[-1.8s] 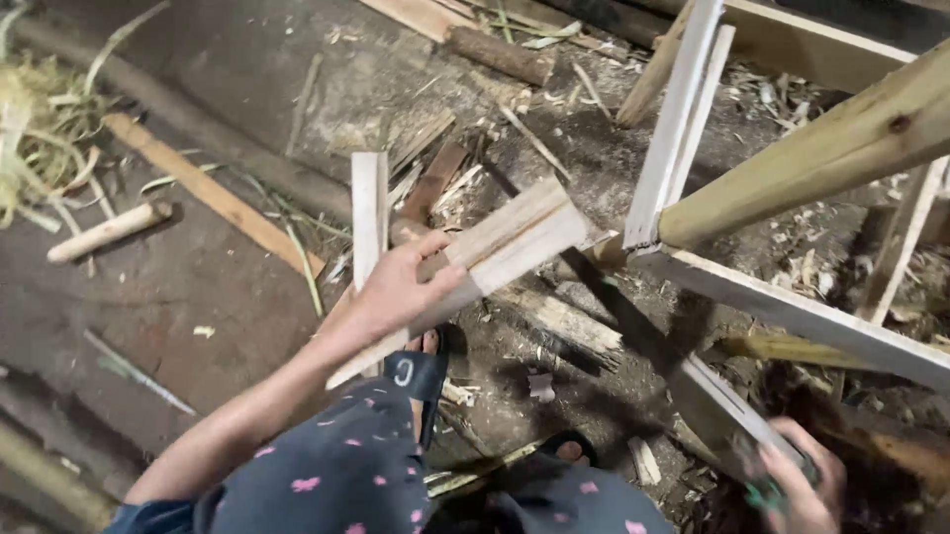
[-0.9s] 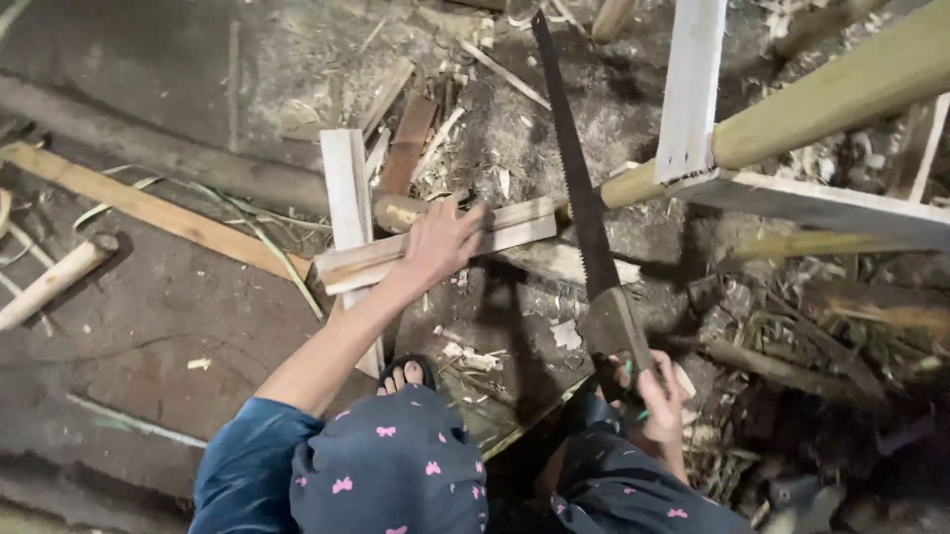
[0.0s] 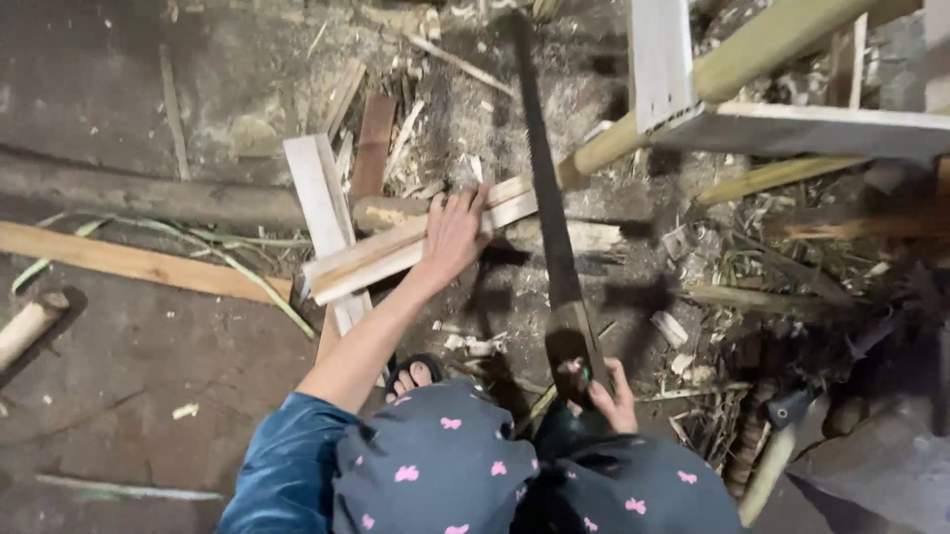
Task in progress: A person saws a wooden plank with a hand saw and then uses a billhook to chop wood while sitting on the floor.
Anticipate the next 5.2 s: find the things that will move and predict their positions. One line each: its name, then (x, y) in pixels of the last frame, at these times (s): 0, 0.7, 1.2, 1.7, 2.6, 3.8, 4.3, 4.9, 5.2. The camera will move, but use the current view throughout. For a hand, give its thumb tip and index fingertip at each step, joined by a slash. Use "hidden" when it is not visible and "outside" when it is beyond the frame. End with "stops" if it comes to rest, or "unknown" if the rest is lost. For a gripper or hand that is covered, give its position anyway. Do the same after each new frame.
hand saw with wooden handle: (558, 252) (545, 244) (557, 247) (556, 248) (560, 253) (564, 254) (560, 242) (518, 245) (515, 244)
short pale plank with brown streak: (427, 239) (415, 237) (414, 230) (389, 236) (522, 352) (443, 289) (400, 246) (398, 229) (397, 230)
left hand: (492, 234)/(484, 189) (493, 226)/(486, 194) (495, 223)/(497, 192) (463, 201)/(447, 201) (474, 294)/(497, 294) (489, 234)/(476, 219) (478, 218)/(463, 187) (483, 216)/(472, 189) (487, 215)/(473, 190)
right hand: (585, 381)/(591, 363) (571, 341)/(571, 331) (582, 349)/(582, 355) (586, 370)/(582, 354) (592, 362)/(584, 357) (593, 360)/(587, 357) (599, 346)/(593, 362) (559, 334)/(552, 357) (550, 334)/(543, 354)

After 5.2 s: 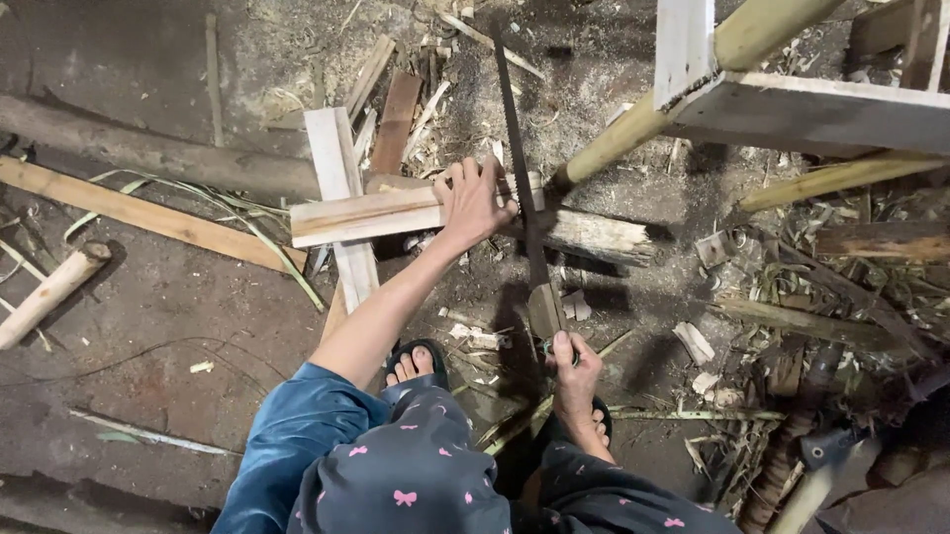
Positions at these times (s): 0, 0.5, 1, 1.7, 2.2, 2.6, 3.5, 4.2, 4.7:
hand saw with wooden handle: (533, 233) (531, 231) (532, 237) (532, 232) (537, 238) (532, 243) (552, 222) stops
short pale plank with brown streak: (417, 209) (416, 210) (414, 210) (415, 215) (420, 207) (417, 209) (411, 236) (420, 241) (416, 233)
left hand: (510, 202)/(497, 176) (508, 201)/(495, 178) (507, 202)/(494, 178) (508, 200)/(494, 177) (511, 202)/(497, 179) (497, 223)/(496, 175) (493, 203)/(499, 205) (495, 205)/(495, 210) (505, 202)/(501, 204)
right hand: (560, 329)/(550, 351) (555, 332)/(550, 358) (557, 335)/(552, 368) (558, 326)/(557, 357) (563, 341)/(562, 372) (564, 347)/(560, 378) (583, 336)/(582, 368) (590, 334)/(589, 365) (588, 326)/(588, 355)

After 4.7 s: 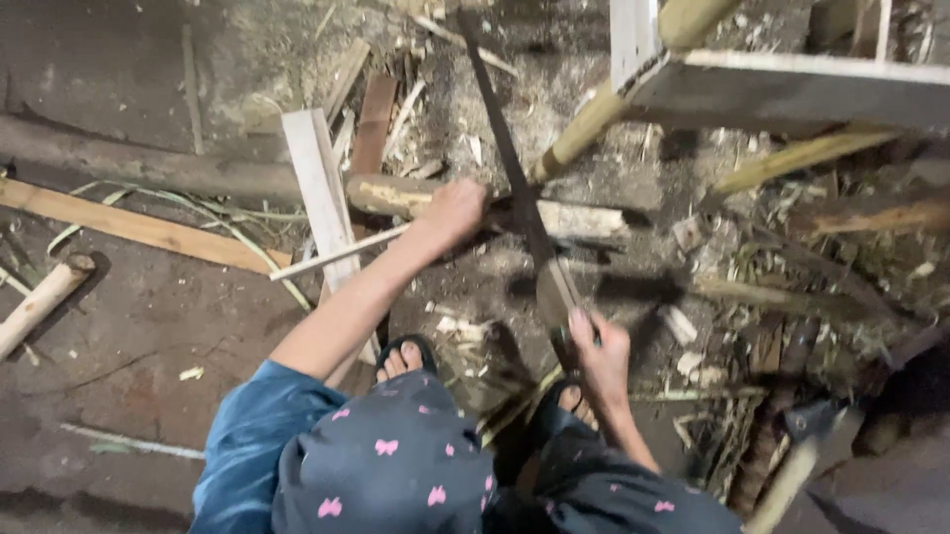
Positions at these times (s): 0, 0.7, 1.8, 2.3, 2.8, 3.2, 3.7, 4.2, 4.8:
hand saw with wooden handle: (530, 215) (534, 239) (524, 201) (563, 209) (566, 245) (550, 231) (534, 243) (540, 250) (540, 252)
right hand: (569, 310)/(570, 339) (577, 337)/(576, 367) (569, 311)/(574, 338) (605, 322)/(595, 323) (600, 397)/(592, 365) (577, 388)/(580, 354) (582, 374)/(578, 361) (590, 379)/(586, 365) (589, 379)/(584, 369)

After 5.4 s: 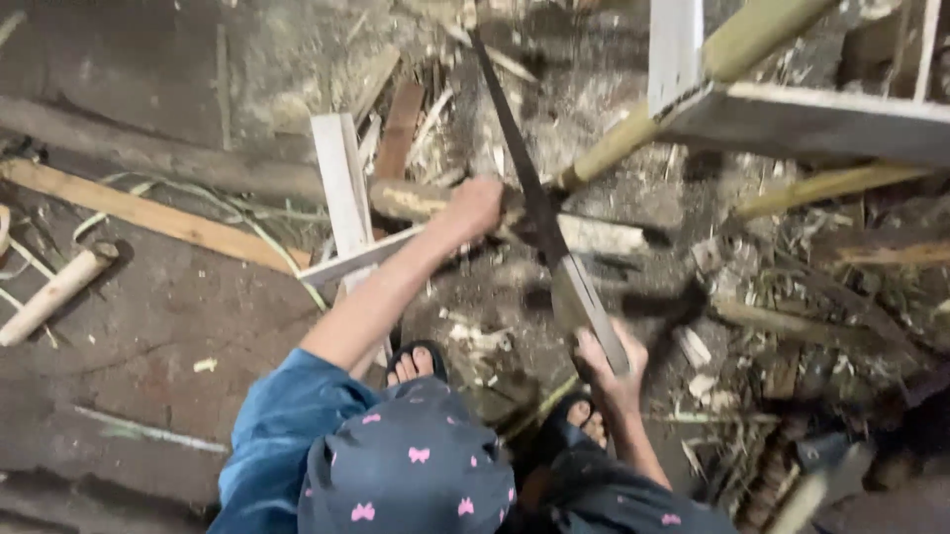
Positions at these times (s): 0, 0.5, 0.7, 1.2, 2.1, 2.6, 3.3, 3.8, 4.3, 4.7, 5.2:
hand saw with wooden handle: (543, 215) (539, 202) (552, 239) (552, 233) (553, 228) (552, 228) (553, 231) (557, 251) (560, 249) (564, 259) (560, 230)
short pale plank with brown streak: (427, 234) (424, 224) (423, 225) (423, 224) (425, 227) (424, 224) (426, 220) (415, 222) (421, 222) (428, 224) (419, 212)
left hand: (499, 194)/(495, 199) (498, 201)/(499, 197) (494, 200)/(495, 196) (500, 202)/(499, 192) (498, 204)/(494, 198) (496, 203)/(495, 198) (492, 189)/(493, 197) (483, 192)/(492, 199) (492, 187)/(495, 194) (495, 194)/(502, 195) (510, 174)/(509, 185)
right hand: (585, 342)/(583, 335) (576, 332)/(586, 345) (585, 361)/(589, 370) (584, 352)/(593, 344) (591, 355)/(591, 360) (587, 351)/(593, 360) (590, 368)/(589, 364) (600, 388)/(599, 385) (599, 379)/(598, 379) (601, 390)/(601, 386) (593, 366)/(591, 360)

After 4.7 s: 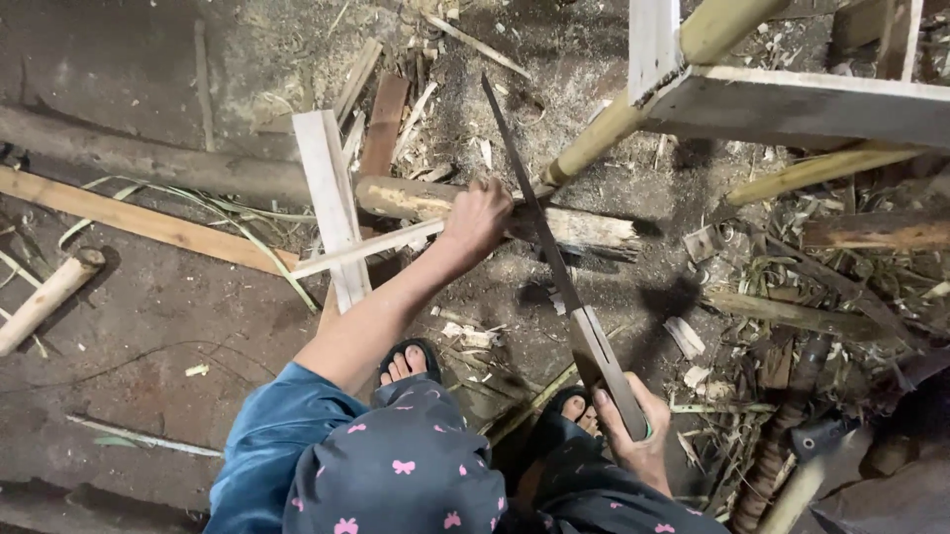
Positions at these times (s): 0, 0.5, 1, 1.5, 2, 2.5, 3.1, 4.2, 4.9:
hand saw with wooden handle: (557, 264) (552, 235) (538, 212) (535, 205) (536, 204) (543, 226) (538, 205) (546, 214) (540, 193)
short pale plank with brown streak: (422, 231) (412, 219) (417, 230) (412, 224) (404, 212) (407, 217) (405, 213) (415, 217) (410, 210)
left hand: (488, 200)/(494, 201) (502, 180)/(501, 190) (492, 201)/(496, 202) (497, 196)/(502, 200) (499, 196)/(497, 195) (499, 197)/(499, 195) (496, 195)/(497, 192) (494, 185)/(497, 183) (496, 186)/(498, 185)
right hand: (596, 396)/(596, 391) (587, 371)/(585, 365) (568, 329)/(568, 333) (563, 323)/(560, 329) (562, 324)/(559, 326) (567, 348)/(568, 353) (565, 327)/(567, 335) (580, 332)/(580, 340) (575, 313)/(575, 320)

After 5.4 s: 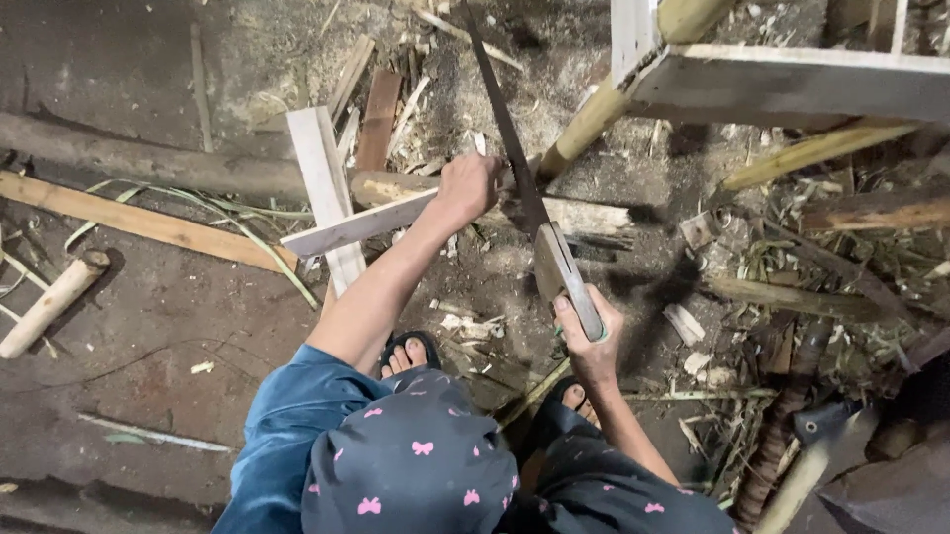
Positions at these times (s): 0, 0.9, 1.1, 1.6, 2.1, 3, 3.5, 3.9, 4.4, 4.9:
hand saw with wooden handle: (527, 185) (546, 231) (552, 248) (552, 266) (532, 259) (526, 262) (527, 266) (533, 275) (556, 260) (554, 273)
short pale plank with brown streak: (404, 212) (416, 213) (418, 224) (421, 229) (409, 220) (401, 217) (403, 220) (404, 221) (415, 213) (531, 232)
left hand: (486, 179)/(492, 182) (487, 169)/(488, 184) (491, 186)/(490, 189) (485, 198)/(482, 176) (457, 200)/(460, 169) (454, 189)/(467, 158) (476, 175)/(469, 160) (475, 175)/(469, 167) (462, 151)/(457, 166) (436, 211)/(432, 199)
right hand: (559, 298)/(557, 310) (586, 358)/(585, 356) (598, 382)/(595, 367) (589, 392)/(587, 385) (570, 381)/(580, 356) (563, 363)/(563, 362) (562, 369)/(574, 364) (575, 376)/(583, 371) (600, 380)/(595, 385) (602, 395)/(597, 394)

